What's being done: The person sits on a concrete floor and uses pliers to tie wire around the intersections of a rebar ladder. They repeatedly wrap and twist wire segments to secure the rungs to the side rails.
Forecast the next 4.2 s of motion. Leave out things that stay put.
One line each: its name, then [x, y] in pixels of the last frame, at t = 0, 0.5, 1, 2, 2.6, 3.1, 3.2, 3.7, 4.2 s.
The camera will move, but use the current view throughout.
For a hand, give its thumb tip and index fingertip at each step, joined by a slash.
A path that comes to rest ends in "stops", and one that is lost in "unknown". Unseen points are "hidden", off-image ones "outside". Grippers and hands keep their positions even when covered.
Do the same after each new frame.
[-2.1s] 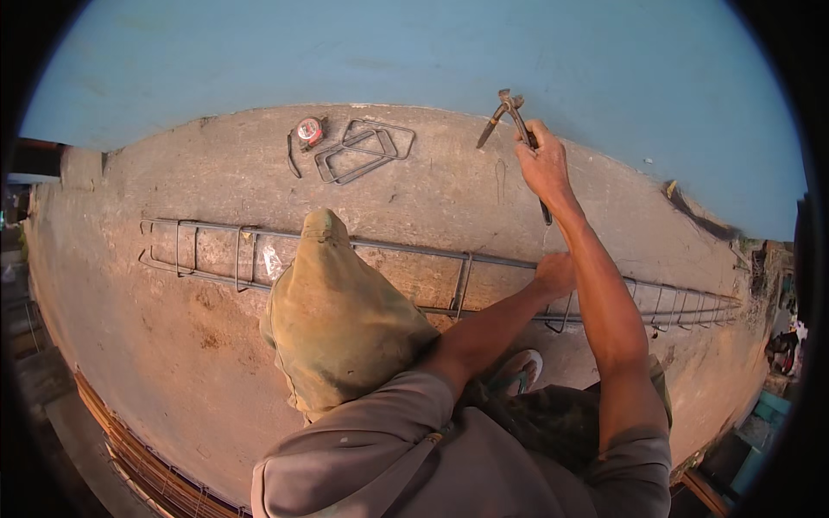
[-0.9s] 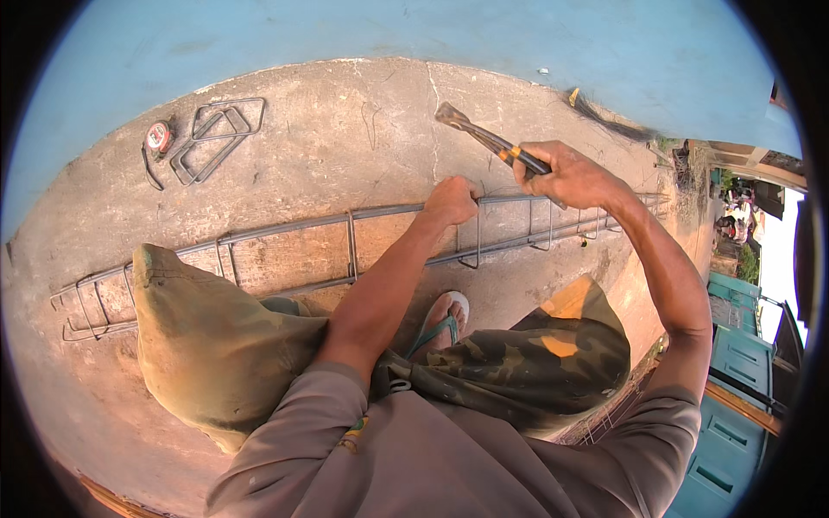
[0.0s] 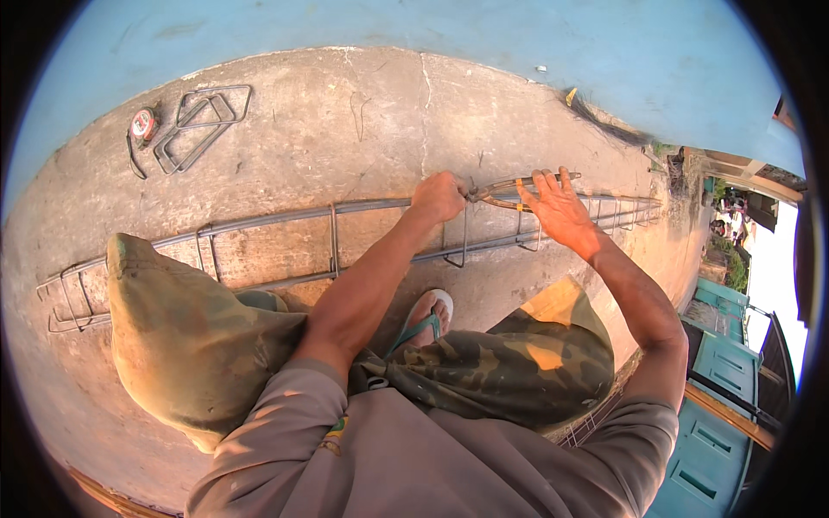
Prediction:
long-handled pincer pliers: [516, 193] [529, 199] [526, 197] [530, 193] [539, 202] [528, 193] stops
left hand: [463, 202]/[464, 197] [484, 207]/[493, 167] [522, 209]/[528, 192] [533, 205]/[538, 186] [542, 200]/[546, 182] [538, 196]/[540, 174] [541, 191]/[541, 171] [543, 199]/[543, 179] [532, 196]/[537, 180]
right hand: [547, 206]/[525, 187] [533, 210]/[537, 200] [566, 208]/[558, 186] [566, 205]/[559, 168] [734, 108]/[738, 95] [564, 182]/[557, 168] [564, 185]/[563, 182] [565, 180]/[553, 164] [562, 193]/[560, 179]

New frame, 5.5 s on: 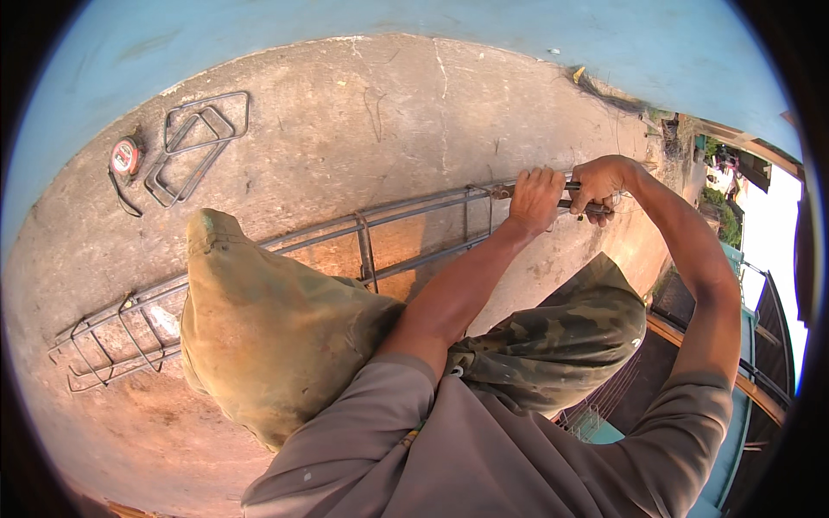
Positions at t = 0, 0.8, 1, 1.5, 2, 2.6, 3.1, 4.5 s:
long-handled pincer pliers: [551, 196] [552, 168] [534, 147] [491, 167] [484, 166] [524, 115] stops
thin tie wire: hidden hidden hidden [488, 129] [502, 135] [599, 120] [526, 230] [472, 257]
left hand: [553, 194]/[555, 180] [545, 172]/[543, 141] [526, 136]/[514, 127] [500, 139]/[500, 146] [506, 146]/[505, 149] [606, 135]/[600, 127] [530, 203]/[530, 208] [484, 256]/[468, 247]
right hand: [577, 212]/[582, 203] [577, 185]/[576, 189] [560, 183]/[558, 181] [514, 219]/[522, 197] [522, 184]/[506, 186] [598, 167]/[573, 138] [525, 257]/[509, 247] [479, 270]/[474, 255]

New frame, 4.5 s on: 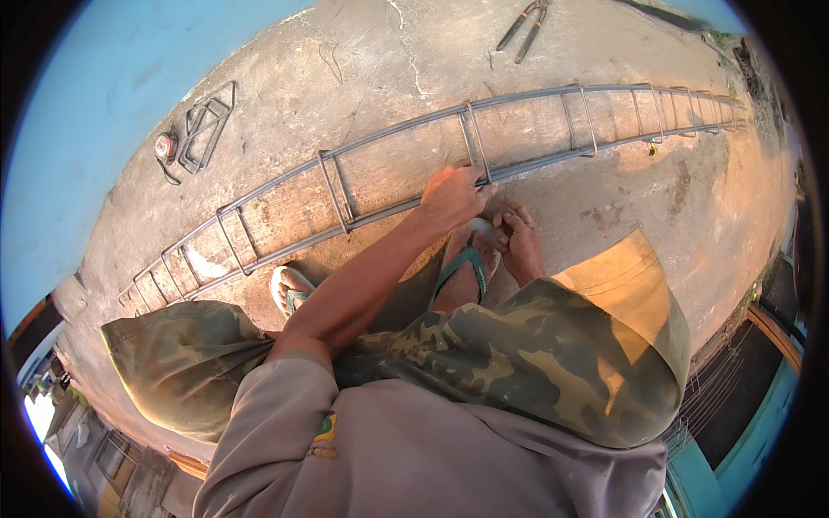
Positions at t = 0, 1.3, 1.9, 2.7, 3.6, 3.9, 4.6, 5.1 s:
thin tie wire: [492, 197] [488, 190] hidden hidden [485, 179] [487, 178] [497, 198] [508, 191]
left hand: [496, 190]/[481, 183] [490, 196]/[470, 182] [481, 194]/[477, 185] [474, 181]/[485, 170] [480, 163]/[476, 167] [480, 172]/[474, 173] [492, 181]/[485, 189] [490, 189]/[488, 187]
right hand: [509, 215]/[504, 198] [497, 185]/[490, 200] [491, 194]/[499, 180] [499, 180]/[500, 171] [491, 186]/[493, 190] [492, 185]/[493, 190] [493, 214]/[496, 213] [524, 169]/[533, 166]

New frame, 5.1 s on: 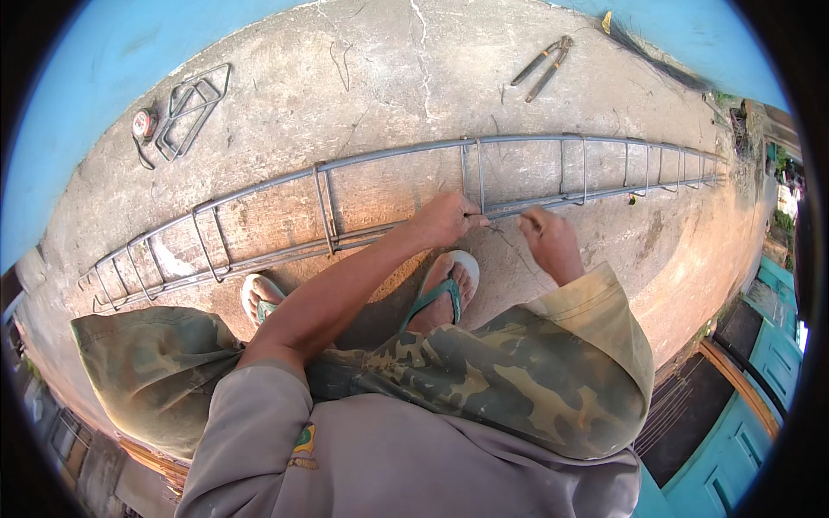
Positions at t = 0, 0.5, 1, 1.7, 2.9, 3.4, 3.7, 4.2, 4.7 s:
long-handled pincer pliers: [544, 66] [572, 78] [567, 238] [527, 256] [499, 275] [503, 275] [501, 293] [502, 292] [489, 295]
thin tie wire: [500, 229] [502, 239] [511, 242] [487, 223] hidden hidden hidden hidden hidden
left hand: [483, 224]/[480, 220] [488, 226]/[485, 228] [488, 221]/[489, 222] [479, 215]/[474, 215] [494, 280]/[513, 272] [493, 279]/[504, 275] [498, 293]/[504, 290] [498, 292]/[508, 288] [484, 302]/[495, 300]
right hand: [521, 211]/[528, 209] [564, 84]/[567, 91] [586, 281]/[575, 246] [550, 279]/[550, 267] [497, 316]/[502, 312] [513, 308]/[524, 298] [481, 329]/[485, 340] [490, 324]/[490, 324] [496, 313]/[475, 328]

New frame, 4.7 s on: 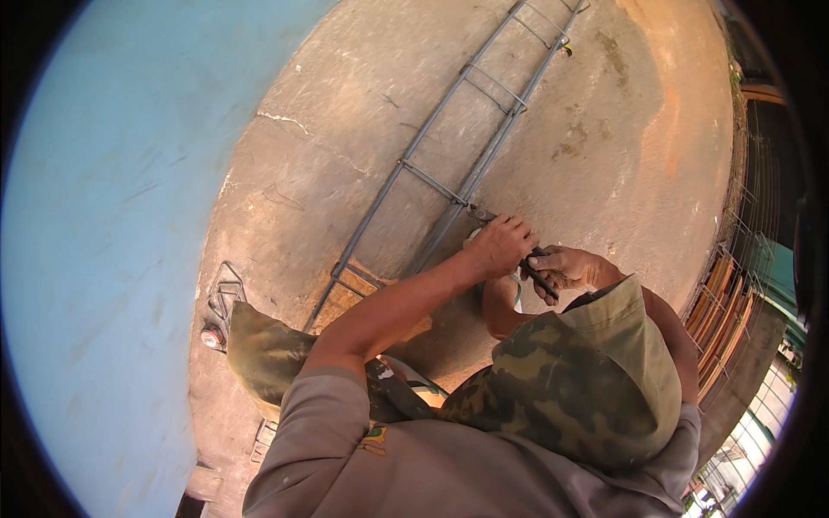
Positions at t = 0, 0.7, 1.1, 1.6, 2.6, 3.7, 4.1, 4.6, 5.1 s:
long-handled pincer pliers: [516, 250] [518, 245] [518, 260] [534, 232] [441, 79] [375, 93] stops
thin tie wire: hidden hidden hidden [509, 197] [486, 210] [322, 158] [354, 211] [378, 250] [347, 252]
left hand: [524, 252]/[530, 244] [520, 255]/[529, 238] [509, 268]/[521, 246] [518, 207]/[514, 206] [476, 196]/[475, 193] [313, 152]/[328, 147] [331, 258]/[338, 263] [341, 250]/[345, 251] [338, 250]/[343, 248]
right hand: [531, 258]/[530, 280] [530, 263]/[536, 244] [533, 268]/[531, 285] [541, 257]/[545, 265] [449, 80]/[453, 60] [368, 148]/[363, 147] [330, 154]/[322, 157] [409, 235]/[403, 233] [356, 254]/[349, 257]

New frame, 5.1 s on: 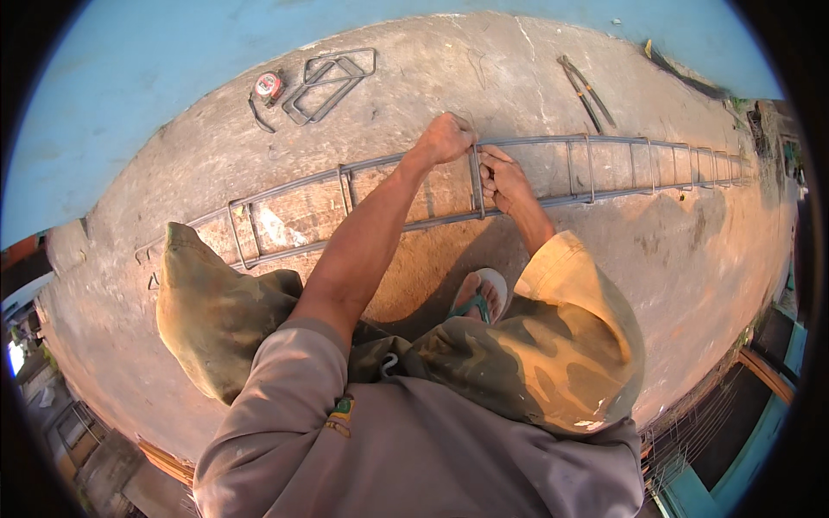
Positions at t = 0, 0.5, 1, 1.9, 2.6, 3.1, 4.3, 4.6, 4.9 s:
long-handled pincer pliers: [586, 92] [586, 92] [586, 92] [586, 92] [586, 92] [586, 92] [577, 91] [561, 74] [542, 111]
thin tie wire: [477, 148] [475, 144] [462, 144] [451, 145] [473, 147] [481, 146] [471, 143] [472, 138] [477, 133]
left hand: [474, 138]/[472, 143] [475, 129]/[472, 138] [462, 118]/[464, 137] [449, 144]/[448, 138] [467, 134]/[453, 118] [477, 142]/[461, 111] [476, 144]/[469, 144] [476, 137]/[470, 145] [479, 132]/[474, 140]
right hand: [484, 155]/[472, 153] [482, 154]/[477, 155] [466, 157]/[463, 153] [454, 154]/[451, 159] [476, 155]/[475, 157] [496, 157]/[497, 155] [587, 115]/[594, 105] [575, 101]/[572, 88] [582, 116]/[556, 98]

